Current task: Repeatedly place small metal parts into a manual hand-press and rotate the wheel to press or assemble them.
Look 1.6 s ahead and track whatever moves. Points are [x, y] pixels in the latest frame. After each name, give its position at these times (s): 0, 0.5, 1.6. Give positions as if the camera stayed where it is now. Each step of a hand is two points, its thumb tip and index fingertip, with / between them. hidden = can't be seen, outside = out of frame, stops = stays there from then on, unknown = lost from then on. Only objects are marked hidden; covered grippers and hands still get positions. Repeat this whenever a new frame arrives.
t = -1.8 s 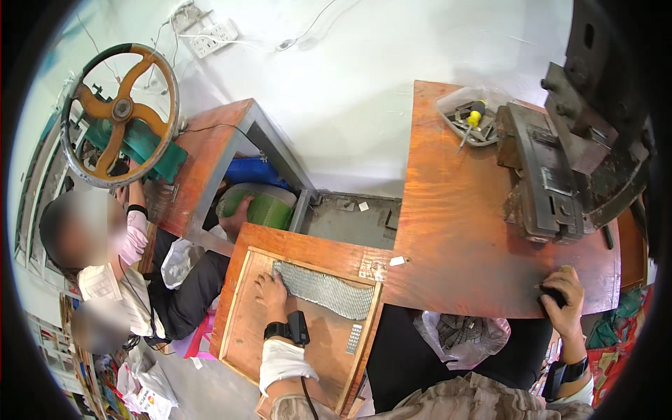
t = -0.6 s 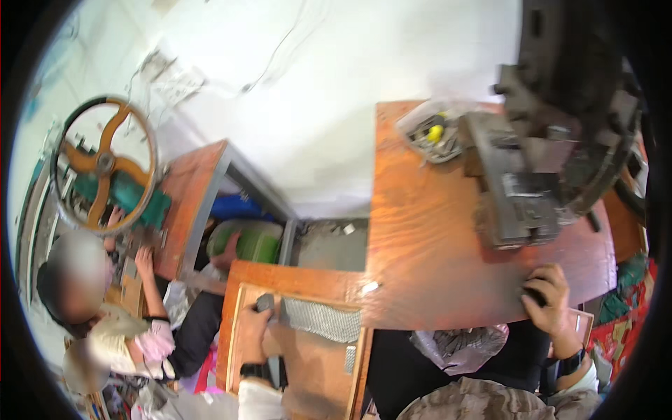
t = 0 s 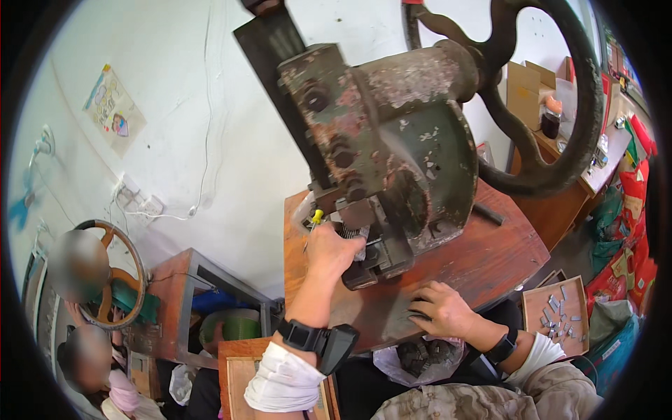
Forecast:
left hand: [362, 239]/[345, 232] [341, 237]/[342, 220] [351, 238]/[350, 220]
right hand: [416, 319]/[414, 309] [416, 315]/[415, 302] [371, 240]/[381, 208]

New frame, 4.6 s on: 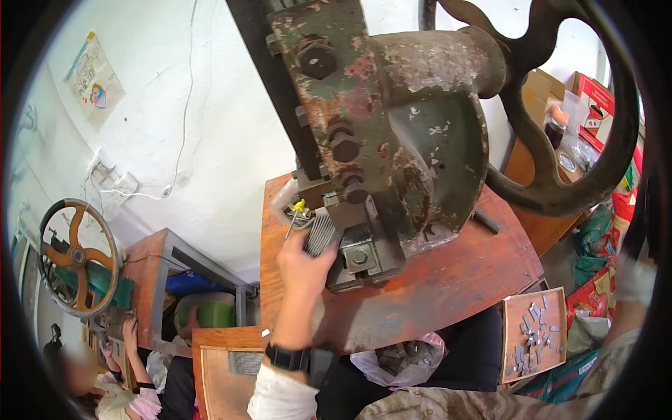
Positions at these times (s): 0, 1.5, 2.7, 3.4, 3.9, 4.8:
stack of small metal strips: [320, 235] [312, 364] hidden hidden hidden hidden
stack of small metal strips: hidden [247, 364] [239, 362] [237, 361] [309, 260] [352, 235]
left hand: [333, 248]/[309, 236] [285, 350]/[322, 352] [244, 366]/[234, 359] [237, 368]/[230, 364] [304, 270]/[297, 260] [331, 226]/[325, 213]

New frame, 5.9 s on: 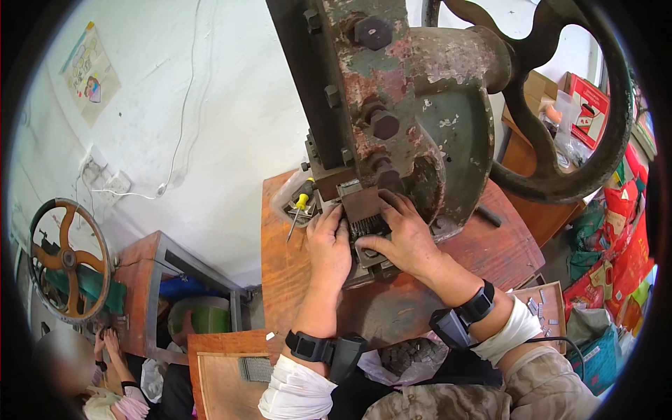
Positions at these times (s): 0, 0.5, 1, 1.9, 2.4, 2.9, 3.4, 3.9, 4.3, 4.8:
large dark press handwheel: [530, 65] [530, 65] [534, 62] [538, 59] [543, 62] [552, 66] [527, 69] stops
stack of small metal strips: [365, 226] [365, 226] [378, 228] [367, 234] [359, 224] [340, 226] [365, 317] [360, 314] [359, 377] hidden
left hand: [342, 222]/[339, 204] [344, 227]/[340, 206] [342, 235]/[340, 215] [348, 238]/[348, 221] [377, 230]/[346, 209] [334, 248]/[312, 236] [365, 331]/[350, 311] [360, 314]/[351, 310] [346, 364]/[367, 366] [250, 372]/[238, 373]

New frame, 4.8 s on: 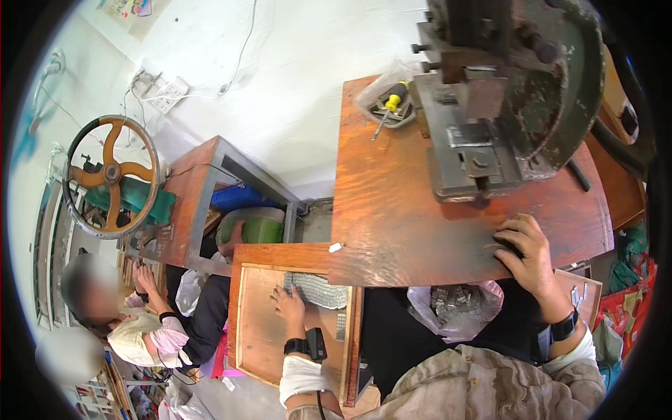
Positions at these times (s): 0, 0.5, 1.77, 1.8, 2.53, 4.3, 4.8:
stack of small metal strips: [291, 283] [292, 283] [449, 133] [449, 133] [468, 136] [481, 139] [464, 128]
left hand: [295, 288]/[281, 288] [299, 288]/[291, 281] [443, 143]/[425, 135] [448, 138]/[427, 130] [428, 140]/[428, 120] [445, 146]/[446, 129] [475, 142]/[441, 116]
right hand: [500, 256]/[503, 236] [501, 250]/[505, 235] [488, 256]/[493, 241] [487, 257]/[492, 241] [475, 155]/[490, 131] unknown

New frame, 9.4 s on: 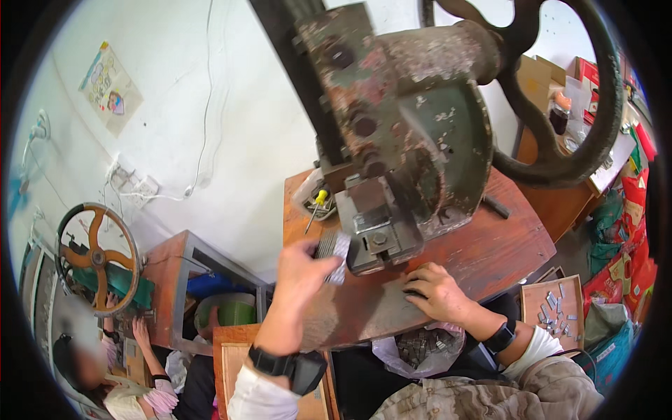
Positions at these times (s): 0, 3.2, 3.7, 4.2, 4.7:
large dark press handwheel: [520, 55] [530, 41] [515, 47] [491, 57] [513, 55]
stack of small metal strips: [333, 255] [373, 227] [366, 220] [319, 257] [375, 303]
left hand: [333, 262]/[324, 249] [352, 232]/[354, 213] [377, 219]/[351, 207] [342, 265]/[321, 249] [380, 315]/[350, 283]
right hand: [411, 298]/[409, 289] [578, 155]/[580, 142] unknown

